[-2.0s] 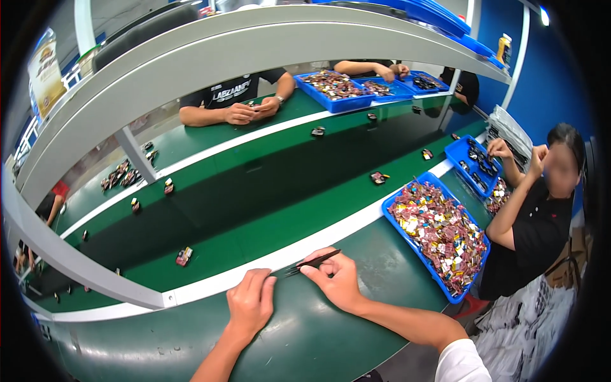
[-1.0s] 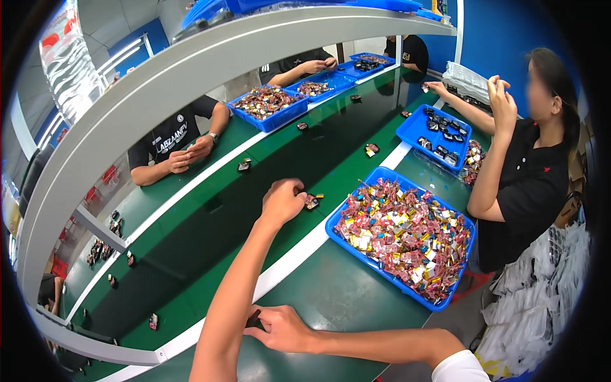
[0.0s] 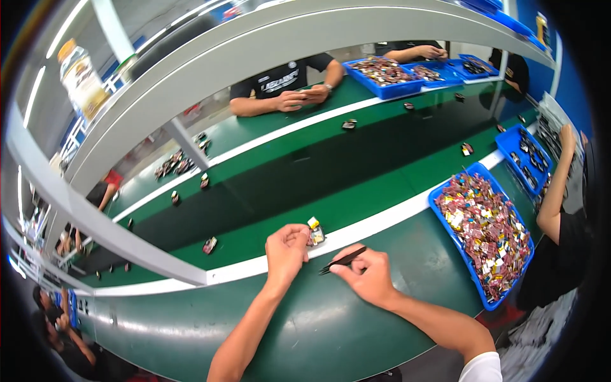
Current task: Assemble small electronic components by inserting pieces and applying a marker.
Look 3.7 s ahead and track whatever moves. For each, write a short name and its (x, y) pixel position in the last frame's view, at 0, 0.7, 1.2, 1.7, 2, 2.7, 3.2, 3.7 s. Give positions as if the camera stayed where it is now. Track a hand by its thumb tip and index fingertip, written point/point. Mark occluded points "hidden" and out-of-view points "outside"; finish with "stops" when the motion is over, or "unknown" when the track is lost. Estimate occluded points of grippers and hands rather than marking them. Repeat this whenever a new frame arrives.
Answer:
black tweezers: (344, 260) (351, 255) (356, 256) (356, 257) (356, 256) (357, 254) (359, 253) (358, 258)
small black electronic component with battery: (315, 233) (314, 261) (315, 258) (316, 258) (319, 260) stops
left hand: (307, 229)/(310, 231) (315, 259)/(316, 254) (323, 263)/(322, 251) (322, 262)/(322, 250) (324, 264)/(324, 251) (326, 265)/(325, 252) (325, 265)/(325, 252) (323, 264)/(330, 254)
right hand: (334, 266)/(338, 260) (347, 261)/(350, 251) (351, 263)/(353, 255) (347, 262)/(351, 254) (349, 262)/(353, 254) (349, 258)/(353, 252) (351, 259)/(354, 252) (349, 263)/(353, 257)

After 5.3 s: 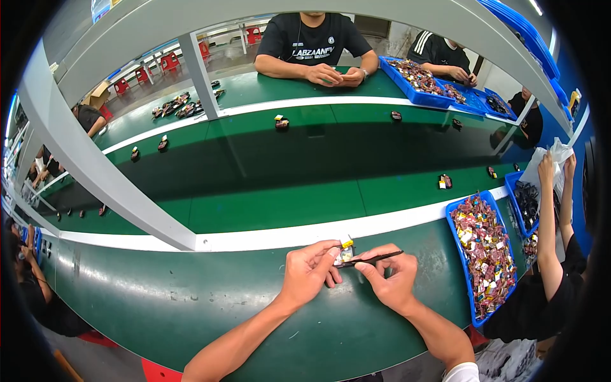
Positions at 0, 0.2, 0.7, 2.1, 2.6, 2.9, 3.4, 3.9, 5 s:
black tweezers: (370, 260) (370, 264) (369, 273) (346, 267) (343, 265) (352, 266) (352, 262) (351, 261) (373, 258)
small black electronic component with battery: (345, 252) (345, 253) (352, 252) (211, 184) stops
small black electronic component with battery: (445, 181) (445, 181) (445, 181) (445, 181) (433, 188) (426, 192) (414, 192) (403, 188) (349, 265)
left hand: (336, 250)/(342, 244) (337, 250)/(343, 245) (345, 255)/(347, 244) (399, 178)/(388, 172) (416, 188)/(402, 167) (395, 199)/(413, 179) (384, 183)/(376, 194) (376, 184)/(373, 187) (334, 258)/(339, 250)
right hand: (360, 263)/(366, 257) (360, 265)/(365, 265) (363, 267)/(362, 271) (342, 263)/(347, 260) (342, 263)/(348, 260) (342, 262)/(348, 258) (341, 260)/(348, 255) (342, 260)/(348, 255) (358, 253)/(347, 250)

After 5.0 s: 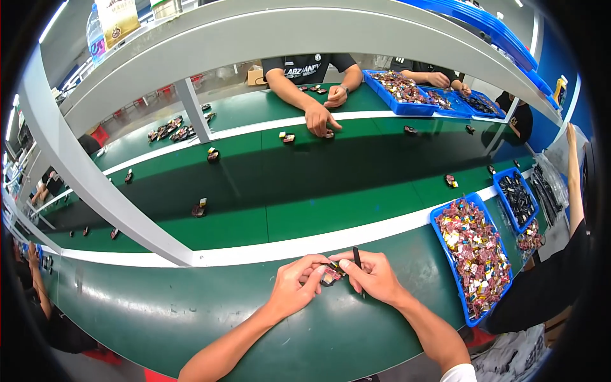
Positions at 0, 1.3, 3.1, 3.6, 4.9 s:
small black electronic component with battery: (330, 274) (327, 285) (331, 280) (331, 271) (326, 262)
right hand: (344, 263)/(334, 261) (334, 284)/(341, 285) (332, 279)/(345, 283) (378, 236)/(362, 264) (345, 268)/(347, 262)

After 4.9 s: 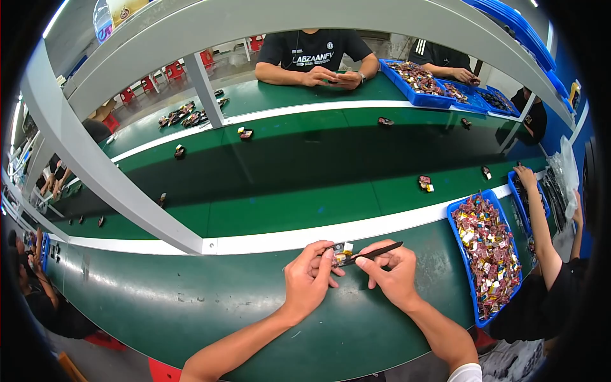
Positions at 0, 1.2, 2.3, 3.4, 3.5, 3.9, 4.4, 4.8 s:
black tweezers: (371, 254) (373, 252) (372, 264) (371, 263) (371, 264) (370, 274) (368, 277) (356, 276)
right hand: (361, 260)/(363, 253) (362, 259)/(363, 254) (359, 267)/(363, 264) (358, 267)/(362, 262) (358, 267)/(361, 263) (358, 272)/(359, 271) (355, 274)/(354, 274) (348, 273)/(348, 273)

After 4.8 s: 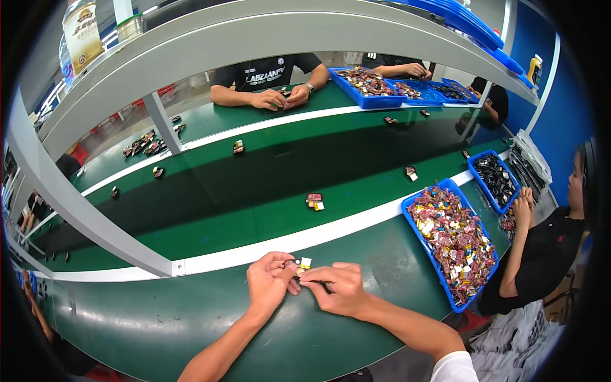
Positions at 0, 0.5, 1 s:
black tweezers: (316, 281) (316, 268) (318, 266)
small black electronic component with battery: (300, 266) (223, 208) (216, 211)
left hand: (294, 265)/(294, 260) (219, 209)/(214, 205) (296, 191)/(295, 186)
right hand: (309, 279)/(307, 279) (311, 266)/(314, 261) (311, 267)/(314, 262)

